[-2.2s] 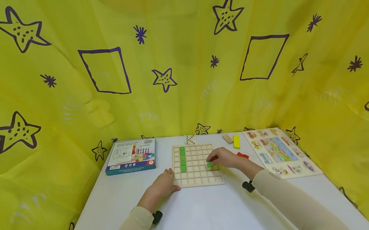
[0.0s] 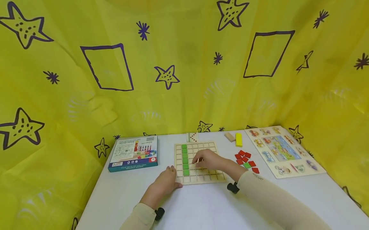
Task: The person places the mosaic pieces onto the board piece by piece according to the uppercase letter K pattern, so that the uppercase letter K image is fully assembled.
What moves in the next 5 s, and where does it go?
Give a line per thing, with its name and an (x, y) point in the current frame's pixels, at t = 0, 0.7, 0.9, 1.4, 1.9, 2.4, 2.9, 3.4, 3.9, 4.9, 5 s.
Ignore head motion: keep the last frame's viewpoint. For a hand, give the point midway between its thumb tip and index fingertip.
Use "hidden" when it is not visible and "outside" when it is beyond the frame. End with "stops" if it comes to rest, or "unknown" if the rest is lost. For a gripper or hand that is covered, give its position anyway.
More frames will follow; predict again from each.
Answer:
green square tile: (247, 165) (247, 165) (247, 165) (247, 165) (246, 165) (243, 164) (220, 159) (207, 158) (198, 160) (186, 179) (186, 179)
right hand: (198, 166) (234, 162) (241, 165) (248, 166) (248, 167) (243, 166) (222, 159) (209, 158) (200, 161) (187, 177) (187, 178)

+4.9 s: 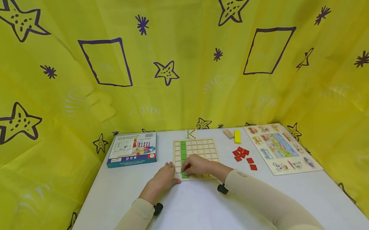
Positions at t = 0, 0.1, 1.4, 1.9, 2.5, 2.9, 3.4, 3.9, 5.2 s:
red square tile: (238, 158) (238, 158) hidden (238, 158) (236, 158) (222, 155) (203, 151) (191, 155) (190, 157)
right hand: (186, 174) (186, 175) (231, 156) (239, 160) (237, 160) (225, 154) (205, 151) (193, 154) (233, 152)

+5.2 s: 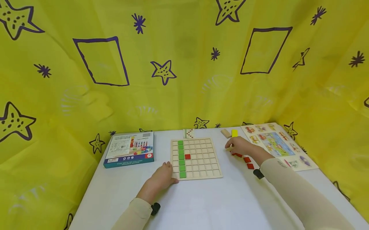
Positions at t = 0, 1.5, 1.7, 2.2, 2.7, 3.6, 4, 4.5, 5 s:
red square tile: hidden (213, 144) (207, 144) (199, 145) (193, 150) stops
right hand: (230, 151) (214, 143) (209, 143) (200, 144) (195, 148) (195, 149) (211, 141) (232, 143) (239, 148)

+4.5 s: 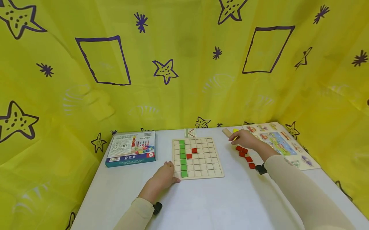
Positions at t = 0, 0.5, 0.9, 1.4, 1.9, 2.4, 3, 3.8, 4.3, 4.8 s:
red square tile: (239, 148) (238, 148) (238, 148) (229, 146) (210, 140) (201, 142) (199, 144) stops
right hand: (233, 142) (241, 148) (240, 149) (231, 145) (212, 140) (203, 141) (201, 143) (200, 144) (210, 140) (230, 141)

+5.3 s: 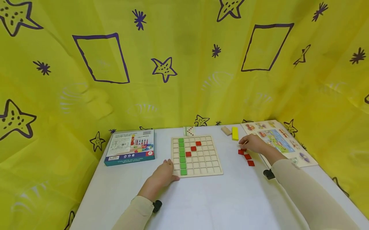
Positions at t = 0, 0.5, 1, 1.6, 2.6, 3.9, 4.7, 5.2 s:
red square tile: (244, 149) (243, 148) (240, 147) (223, 137) (203, 138) stops
right hand: (243, 146) (245, 148) (241, 146) (225, 136) (204, 137) (219, 138) (242, 153) (240, 152)

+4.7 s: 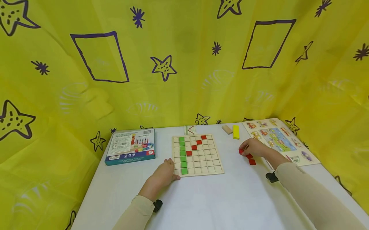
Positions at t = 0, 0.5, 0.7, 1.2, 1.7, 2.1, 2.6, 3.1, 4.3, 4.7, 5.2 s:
red square tile: (242, 151) (238, 151) (233, 150) (212, 151) (197, 157) stops
red square tile: (250, 157) (250, 157) (250, 157) (250, 157) (250, 157) (250, 157) (250, 157) (250, 157) (244, 154) (225, 153) (204, 161)
right hand: (243, 152) (241, 151) (235, 149) (214, 151) (199, 156) (197, 158) (205, 152) (233, 148) (245, 154) (227, 153) (206, 160)

